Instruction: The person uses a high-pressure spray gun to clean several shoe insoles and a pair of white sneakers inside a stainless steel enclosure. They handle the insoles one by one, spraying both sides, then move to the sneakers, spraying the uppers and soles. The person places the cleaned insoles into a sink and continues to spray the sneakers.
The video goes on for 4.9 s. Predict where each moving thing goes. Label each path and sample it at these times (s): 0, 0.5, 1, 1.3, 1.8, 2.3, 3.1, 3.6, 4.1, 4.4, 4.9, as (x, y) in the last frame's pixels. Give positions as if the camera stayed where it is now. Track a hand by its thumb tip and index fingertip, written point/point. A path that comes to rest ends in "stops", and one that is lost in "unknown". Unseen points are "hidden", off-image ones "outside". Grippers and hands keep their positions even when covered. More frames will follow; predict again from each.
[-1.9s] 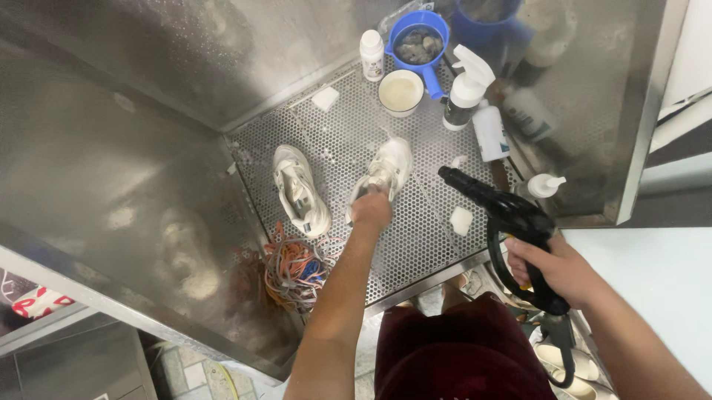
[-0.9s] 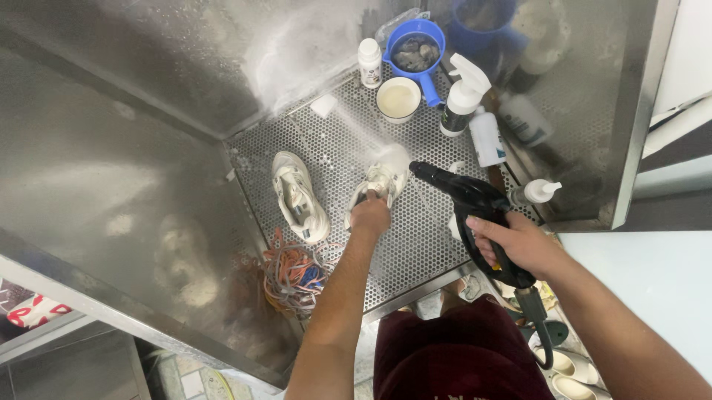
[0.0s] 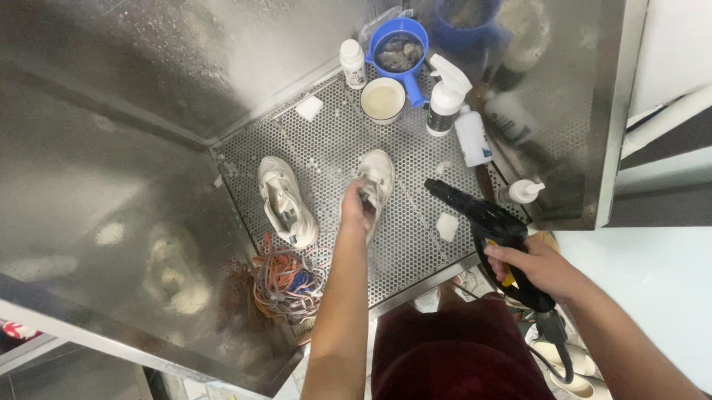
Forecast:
white sneaker: (373, 186) (381, 175) (381, 175) (382, 175) (382, 178) (383, 180) (356, 173) stops
black spray gun: (495, 228) (504, 229) (500, 220) (498, 219) (490, 216) (483, 213) (492, 238) (480, 228) (464, 224) stops
left hand: (362, 180)/(367, 175) (384, 185)/(385, 171) (385, 191)/(387, 171) (384, 191)/(387, 175) (391, 189)/(391, 179) (393, 192)/(396, 184) (378, 177)/(371, 162) (377, 180)/(379, 172) (376, 183)/(381, 178) stops
right hand: (490, 248)/(497, 266) (497, 248)/(517, 268) (491, 240)/(506, 259) (488, 238)/(503, 257) (479, 234)/(494, 253) (472, 232)/(488, 250) (489, 268)/(503, 274) (479, 257)/(489, 258) (458, 251)/(473, 255) (456, 251)/(472, 256) (454, 247)/(470, 254)

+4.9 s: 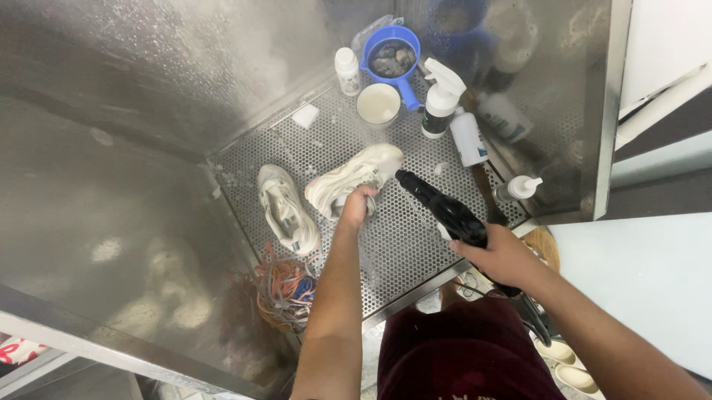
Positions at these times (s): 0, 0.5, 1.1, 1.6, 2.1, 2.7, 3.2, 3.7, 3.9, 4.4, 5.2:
white sneaker: (353, 178) (352, 178) (352, 182) (354, 190) (358, 193) (355, 194) (354, 194) (359, 191) (357, 192) (358, 183) (362, 192)
black spray gun: (458, 220) (458, 219) (482, 229) (486, 240) (474, 243) (440, 248) (436, 244) (446, 240) (462, 239) (504, 238) (495, 247)
left hand: (372, 190)/(375, 182) (372, 190)/(375, 187) (365, 182)/(371, 181) (369, 191)/(358, 177) (351, 197)/(352, 189) (329, 216)/(346, 201) (318, 224)/(346, 197) (334, 213)/(351, 198) (390, 215)/(370, 193) (351, 188)/(348, 185) (356, 181)/(360, 178)
right hand: (454, 246)/(469, 252) (450, 245)/(468, 253) (475, 257)/(481, 263) (483, 273)/(497, 277) (472, 276)/(491, 276) (444, 282)/(459, 279) (440, 276)/(456, 276) (452, 272)/(462, 270) (461, 268)/(469, 267) (503, 268)/(510, 259) (497, 278)/(504, 280)

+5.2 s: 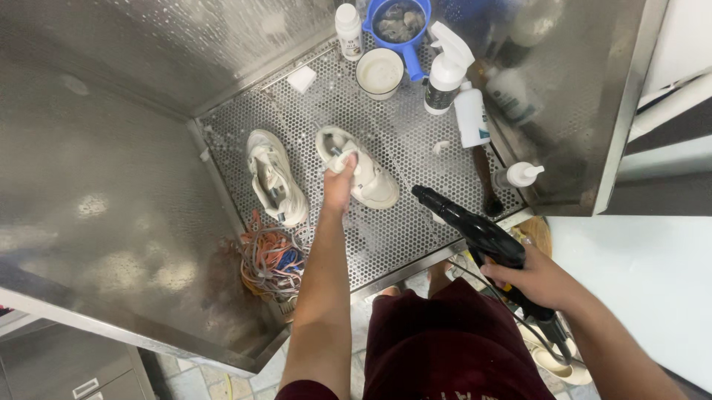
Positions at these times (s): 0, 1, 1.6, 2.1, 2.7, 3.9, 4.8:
white sneaker: (357, 168) (355, 170) (354, 173) (353, 172) (355, 171) (354, 182) (355, 179)
black spray gun: (486, 238) (465, 238) (461, 238) (460, 242) (465, 246) (475, 216) (460, 171)
left hand: (352, 156)/(357, 152) (326, 155)/(348, 157) (325, 157)/(348, 157) (325, 156)/(349, 156) (311, 155)/(343, 148) (341, 197)/(330, 188) (347, 183)/(350, 173)
right hand: (484, 270)/(492, 272) (460, 267)/(471, 270) (455, 268)/(467, 272) (455, 272)/(471, 282) (462, 279)/(467, 277) (474, 245)/(478, 246) (463, 187)/(479, 174)

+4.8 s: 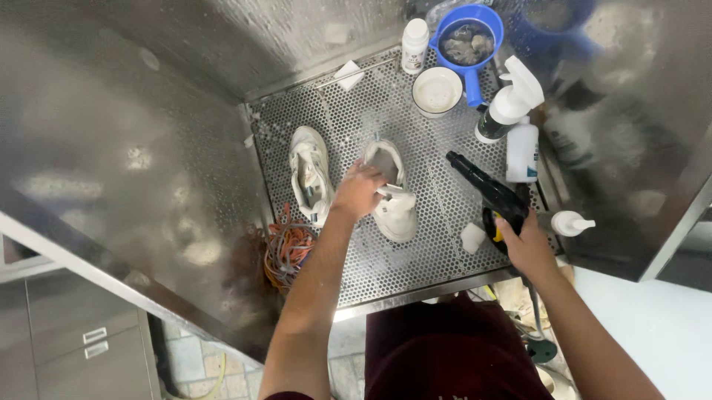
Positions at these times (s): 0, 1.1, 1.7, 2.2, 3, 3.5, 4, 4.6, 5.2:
white sneaker: (389, 191) (398, 161) (403, 180) (400, 197) (394, 193) (394, 198) (402, 206) stops
black spray gun: (501, 203) (490, 232) (445, 240) (454, 215) (452, 209) (459, 206) (473, 212) (466, 213) (472, 209)
left hand: (381, 194)/(385, 184) (367, 168)/(385, 157) (392, 189)/(409, 154) (400, 211)/(397, 208) (406, 223)/(399, 191) (405, 210)/(400, 187) (407, 218)/(412, 212) (399, 238)/(410, 228) (428, 225)/(410, 191)
right hand: (501, 221)/(519, 210) (481, 262)/(483, 251) (448, 272)/(455, 261) (455, 239)/(462, 245) (451, 231)/(452, 233) (459, 226)/(459, 230) (474, 234)/(475, 235) (466, 231)/(466, 233) (474, 230)/(477, 234)

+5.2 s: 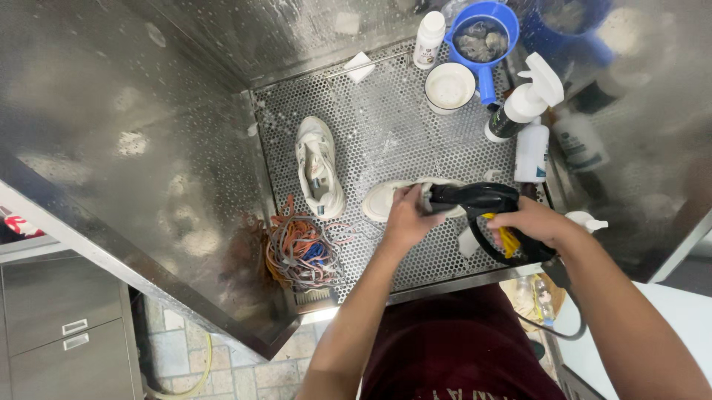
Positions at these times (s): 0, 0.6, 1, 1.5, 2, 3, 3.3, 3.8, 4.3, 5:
black spray gun: (486, 203) (476, 196) (472, 192) stops
left hand: (442, 219)/(423, 185) (420, 214)/(417, 182) (416, 213)/(413, 172) stops
right hand: (489, 224)/(491, 228) (475, 217)/(488, 221) stops

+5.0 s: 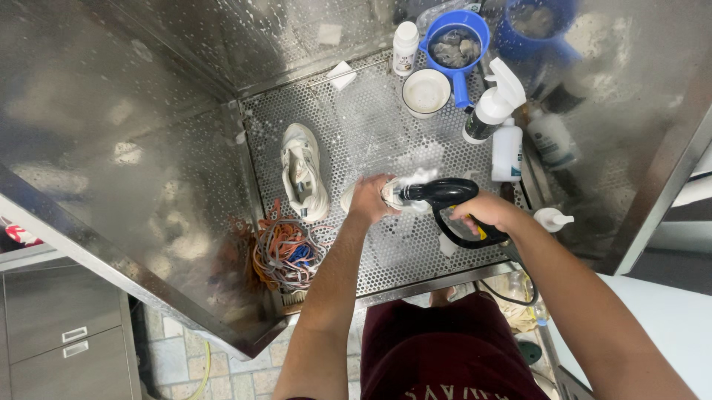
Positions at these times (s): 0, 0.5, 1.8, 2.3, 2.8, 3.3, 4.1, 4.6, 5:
white sneaker: (392, 194) (393, 194) (393, 195) (392, 195) (392, 195) (392, 195) (393, 196) (398, 194) (407, 191)
black spray gun: (449, 194) (450, 195) (451, 195) (450, 195) (450, 195) (451, 195) (451, 197) (482, 222) (520, 239)
right hand: (452, 216)/(465, 220) (452, 216)/(465, 220) (453, 217)/(464, 220) (454, 217)/(464, 219) (453, 217)/(463, 219) (453, 218)/(464, 220) (452, 219)/(461, 222) (479, 250)/(480, 237) (504, 261)/(509, 257)

